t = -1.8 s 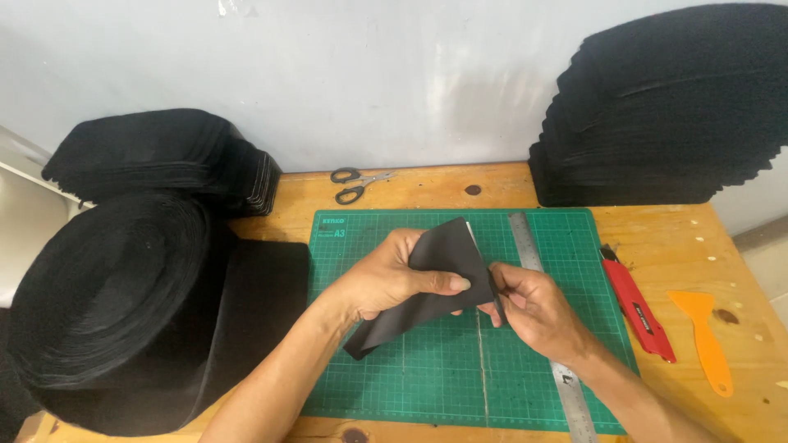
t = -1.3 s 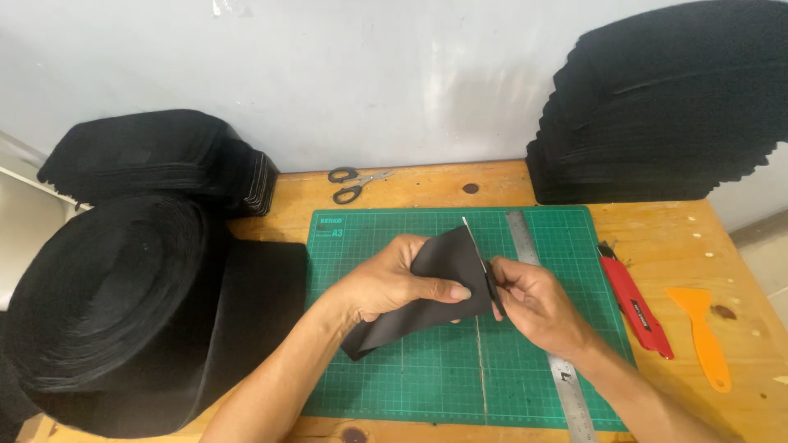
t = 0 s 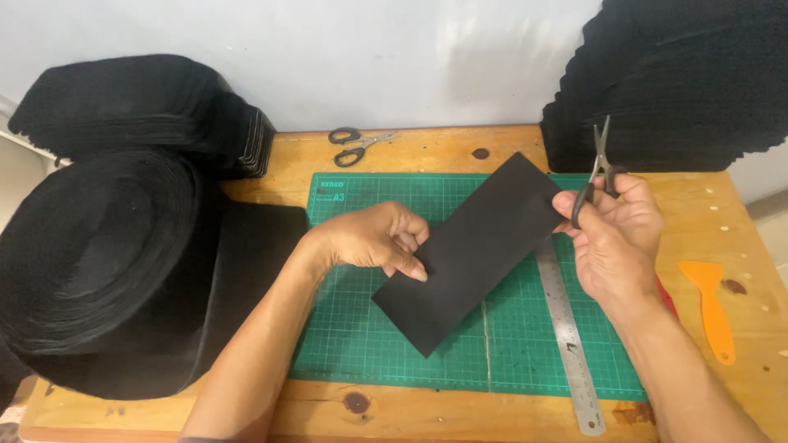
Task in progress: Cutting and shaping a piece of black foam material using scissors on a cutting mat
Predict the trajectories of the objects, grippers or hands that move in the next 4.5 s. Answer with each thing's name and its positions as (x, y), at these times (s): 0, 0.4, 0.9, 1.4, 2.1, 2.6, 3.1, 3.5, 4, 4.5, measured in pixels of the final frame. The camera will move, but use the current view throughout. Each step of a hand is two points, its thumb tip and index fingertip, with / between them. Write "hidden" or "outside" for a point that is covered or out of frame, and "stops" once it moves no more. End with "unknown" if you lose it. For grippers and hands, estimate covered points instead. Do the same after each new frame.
black rectangular foam piece: (474, 252) (489, 224) (503, 208) (441, 293) (435, 286) (434, 270) (445, 280) (446, 283) (452, 285) (469, 305)
black-handled scissors: (600, 167) (634, 155) (653, 151) (528, 206) (543, 216) (497, 240) stops
left hand: (425, 280)/(403, 260) (417, 249)/(411, 235) (403, 233)/(417, 216) (476, 270)/(468, 201) (478, 216)/(475, 206) (455, 184)/(450, 178) (469, 196)/(460, 194) (471, 198)/(463, 197) (474, 199)/(469, 199) (479, 208)/(473, 208)
right hand: (563, 196)/(600, 183) (591, 183)/(633, 173) (604, 179)/(653, 171) (500, 235)/(533, 211) (517, 234)/(520, 230) (494, 260)/(496, 274) (488, 260)/(495, 283) (490, 259)/(496, 276) (495, 257)/(505, 279) (485, 261)/(475, 261)

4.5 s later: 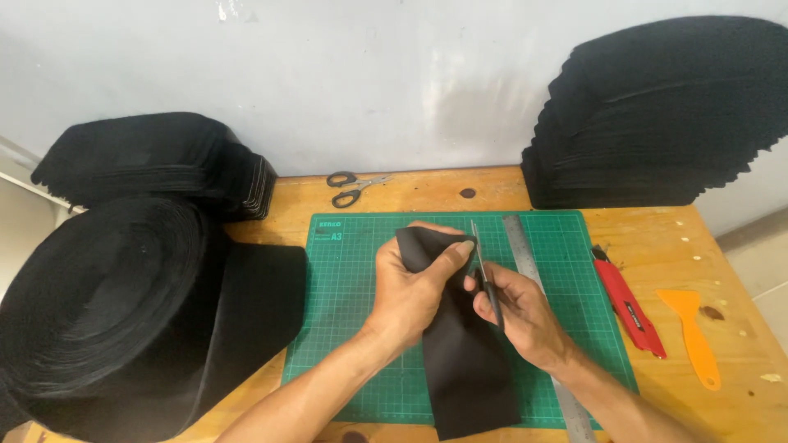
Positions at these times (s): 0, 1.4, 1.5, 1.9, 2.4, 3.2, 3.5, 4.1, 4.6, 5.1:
black rectangular foam piece: (461, 335) (457, 334) (457, 332) (449, 327) (430, 318) (431, 314) (425, 311) (426, 313) (428, 313) (434, 315)
left hand: (465, 243)/(460, 243) (464, 241)/(460, 241) (464, 241)/(459, 239) (467, 242)/(460, 238) (462, 246)/(462, 229) (460, 244)/(459, 230) stops
right hand: (475, 293)/(465, 293) (468, 295)/(464, 296) (468, 295)/(464, 295) (474, 295)/(459, 293) (464, 295)/(467, 316) (468, 293)/(474, 311) (466, 297)/(474, 313) (469, 298)/(469, 312) stops

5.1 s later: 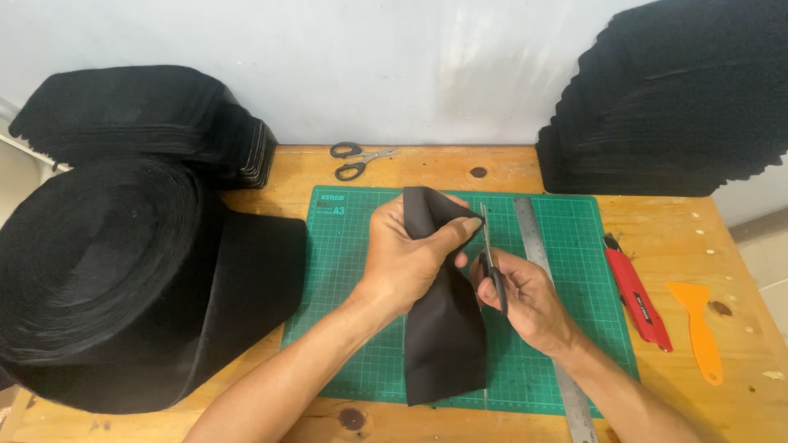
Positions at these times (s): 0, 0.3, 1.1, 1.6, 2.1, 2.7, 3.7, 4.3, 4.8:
black rectangular foam piece: (445, 300) (446, 300) (447, 303) (441, 301) (422, 294) (412, 293) (416, 283) (437, 292) (458, 308)
black-handled scissors: (490, 261) (490, 260) (493, 263) (492, 263) (489, 267) (488, 269) (552, 221) (568, 217) (542, 229)
left hand: (475, 223)/(471, 213) (474, 223)/(470, 211) (479, 228)/(474, 216) (474, 230)/(473, 217) (467, 232)/(470, 215) (464, 232)/(465, 218) (458, 208)/(447, 205) (463, 206)/(449, 198) (488, 216)/(462, 221)
right hand: (473, 281)/(475, 301) (472, 280)/(477, 303) (477, 283)/(475, 303) (476, 283)/(480, 303) (475, 288)/(477, 303) (474, 293)/(479, 304) (545, 239)/(536, 265) (557, 235)/(539, 243) (526, 252)/(519, 259)

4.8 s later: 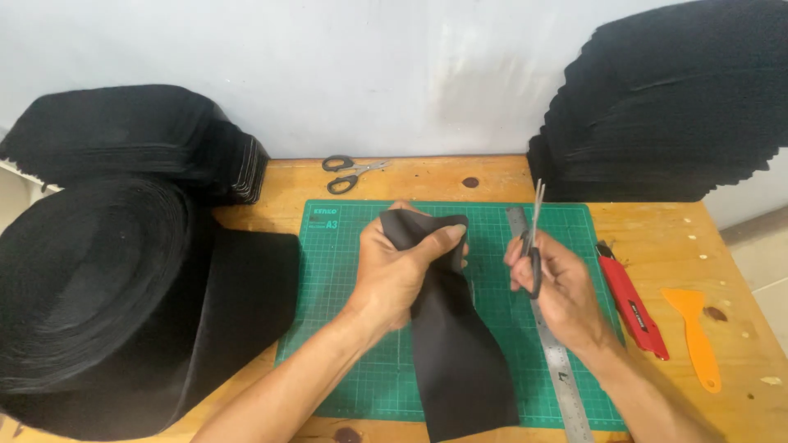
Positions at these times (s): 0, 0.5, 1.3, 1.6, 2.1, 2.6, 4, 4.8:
black rectangular foam piece: (449, 322) (463, 335) (419, 316) (411, 315) (404, 314) (395, 311) (401, 314) (405, 314)
black-handled scissors: (533, 239) (486, 272) (488, 274) (485, 274) stops
left hand: (477, 229)/(451, 235) (464, 233)/(425, 247) (455, 240)/(430, 221) (451, 240)/(428, 220) (444, 243)/(428, 221) (439, 244)/(423, 222) (445, 246)/(429, 225) (448, 244)/(431, 227)
right hand: (518, 262)/(512, 269) (473, 289)/(473, 291) (481, 298)/(481, 312) (475, 302)/(478, 315) (470, 305)/(478, 314) (477, 299)/(485, 315) (473, 303)/(476, 316) (464, 302)/(474, 316)

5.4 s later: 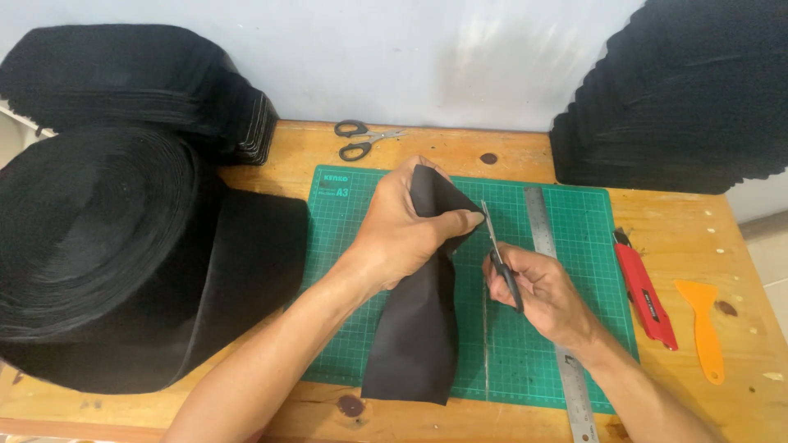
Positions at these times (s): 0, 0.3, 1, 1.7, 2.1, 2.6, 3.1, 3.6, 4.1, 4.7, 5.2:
black rectangular foam piece: (422, 288) (421, 287) (420, 285) (417, 284) (415, 283) (406, 279) (400, 279) stops
left hand: (469, 218)/(452, 199) (467, 217)/(450, 196) (471, 214)/(451, 195) (468, 215)/(451, 195) (461, 212)/(446, 191) (461, 218)/(445, 193) (455, 216)/(440, 196) stops
right hand: (483, 283)/(488, 295) (481, 282)/(489, 295) (486, 279)/(489, 295) (483, 282)/(491, 294) (482, 278)/(496, 295) (487, 286)/(495, 300) stops

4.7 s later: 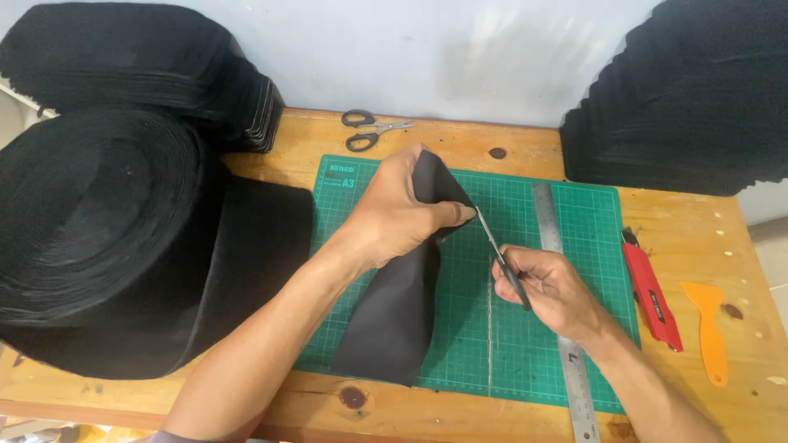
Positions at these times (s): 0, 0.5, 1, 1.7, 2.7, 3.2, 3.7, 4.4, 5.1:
black rectangular foam piece: (405, 274) (404, 274) (407, 275) (414, 275) (443, 279) (442, 279) (440, 278) (430, 275) (445, 279)
left hand: (462, 210)/(447, 189) (462, 213)/(447, 194) (461, 211)/(443, 194) (466, 209)/(447, 193) (478, 200)/(456, 185) (480, 199)/(455, 185) (476, 200)/(454, 186) (474, 206)/(456, 187) (483, 201)/(460, 187)
right hand: (487, 282)/(507, 302) (488, 277)/(505, 298) (487, 279)/(504, 299) (486, 278)/(502, 297) (491, 266)/(494, 288) (487, 267)/(496, 287) (488, 269)/(503, 290) (486, 273)/(497, 291) (491, 270)/(496, 290)

